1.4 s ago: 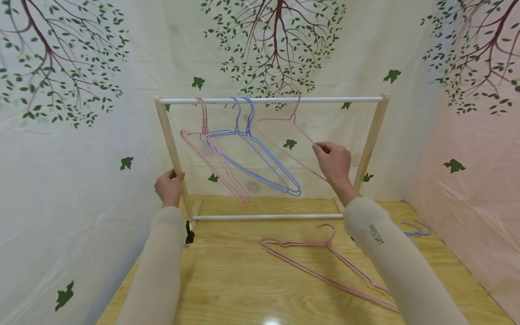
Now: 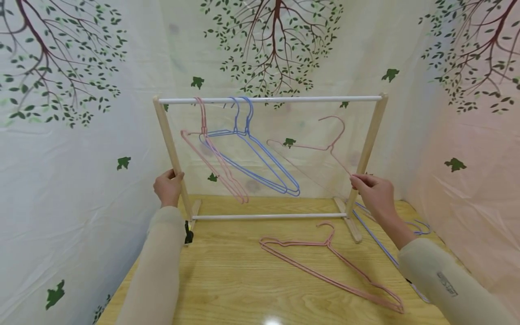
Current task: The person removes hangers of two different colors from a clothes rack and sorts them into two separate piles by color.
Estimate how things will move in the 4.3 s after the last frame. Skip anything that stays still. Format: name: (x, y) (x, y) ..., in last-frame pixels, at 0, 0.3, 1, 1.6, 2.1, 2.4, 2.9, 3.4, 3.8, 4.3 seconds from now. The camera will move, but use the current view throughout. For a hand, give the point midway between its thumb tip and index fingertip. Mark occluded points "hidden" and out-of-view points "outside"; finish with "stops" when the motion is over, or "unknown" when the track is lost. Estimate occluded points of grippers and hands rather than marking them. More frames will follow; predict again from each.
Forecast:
pink wire hanger: (325, 173) (328, 187) (331, 218) (331, 243) (331, 257) (330, 260) (331, 270) (324, 266) stops
right hand: (351, 177) (355, 190) (358, 219) (355, 246) (351, 259) (352, 255) (355, 258) (355, 253) (347, 231) (321, 186)

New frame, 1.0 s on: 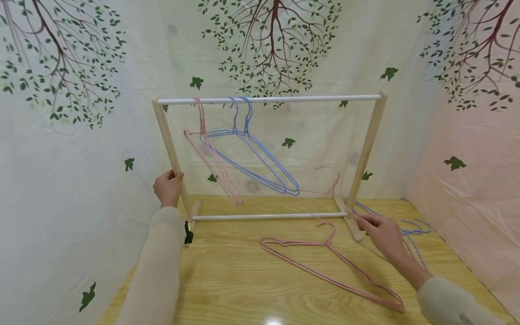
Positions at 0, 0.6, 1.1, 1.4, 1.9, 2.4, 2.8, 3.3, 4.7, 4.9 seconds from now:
pink wire hanger: (329, 217) (329, 242) (328, 255) (328, 258) (329, 267) (324, 264) stops
right hand: (357, 218) (353, 245) (350, 258) (351, 253) (354, 257) (354, 252) (346, 230) (320, 185) (269, 154) (270, 153)

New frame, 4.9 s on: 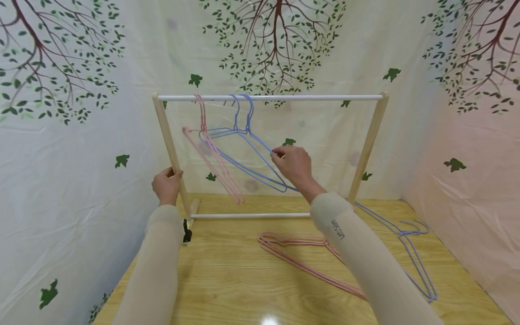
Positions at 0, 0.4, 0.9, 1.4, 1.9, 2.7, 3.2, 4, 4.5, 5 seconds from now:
blue wire hanger: (254, 154) (257, 152) (265, 152) (275, 161) (289, 177) (309, 200) (321, 210) (346, 211) (368, 206) (393, 203)
right hand: (272, 153) (275, 149) (287, 150) (298, 163) (315, 186) (339, 213) (349, 223) (370, 226) (391, 223) (416, 222)

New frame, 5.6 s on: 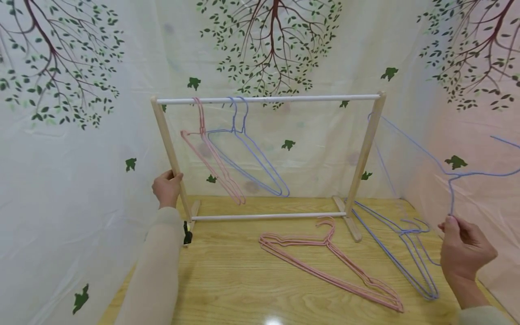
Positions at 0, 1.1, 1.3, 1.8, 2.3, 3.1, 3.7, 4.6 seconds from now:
blue wire hanger: (427, 191) (399, 227) (402, 235) (403, 239) (402, 248) (392, 242) stops
right hand: (451, 215) (425, 235) (418, 240) (421, 240) (426, 238) (404, 208) (336, 163) (273, 151)

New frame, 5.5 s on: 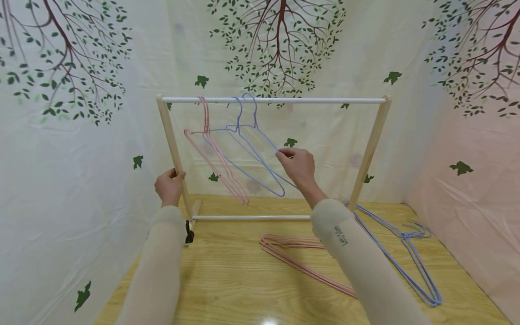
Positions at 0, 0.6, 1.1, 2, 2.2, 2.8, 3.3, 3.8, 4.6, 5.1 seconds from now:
blue wire hanger: (262, 153) (279, 141) (302, 138) (337, 160) (344, 166) (370, 180) (397, 183) (425, 183) (428, 197) (406, 216)
right hand: (278, 152) (299, 145) (322, 145) (358, 170) (365, 178) (393, 198) (419, 205) (446, 205) (450, 217) (427, 228)

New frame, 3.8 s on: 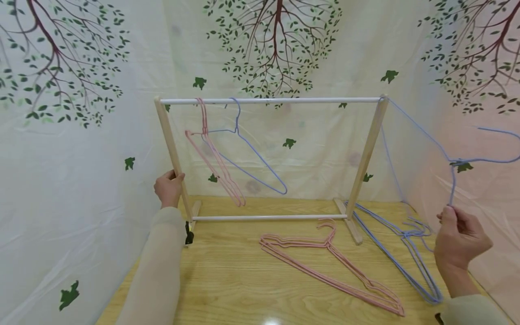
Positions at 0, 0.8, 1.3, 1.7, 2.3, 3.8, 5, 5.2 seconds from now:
blue wire hanger: (428, 182) (431, 197) (408, 217) (391, 232) (393, 237) (401, 245) stops
right hand: (450, 205) (455, 217) (430, 229) (413, 241) (418, 243) (372, 205) (264, 149) (258, 149)

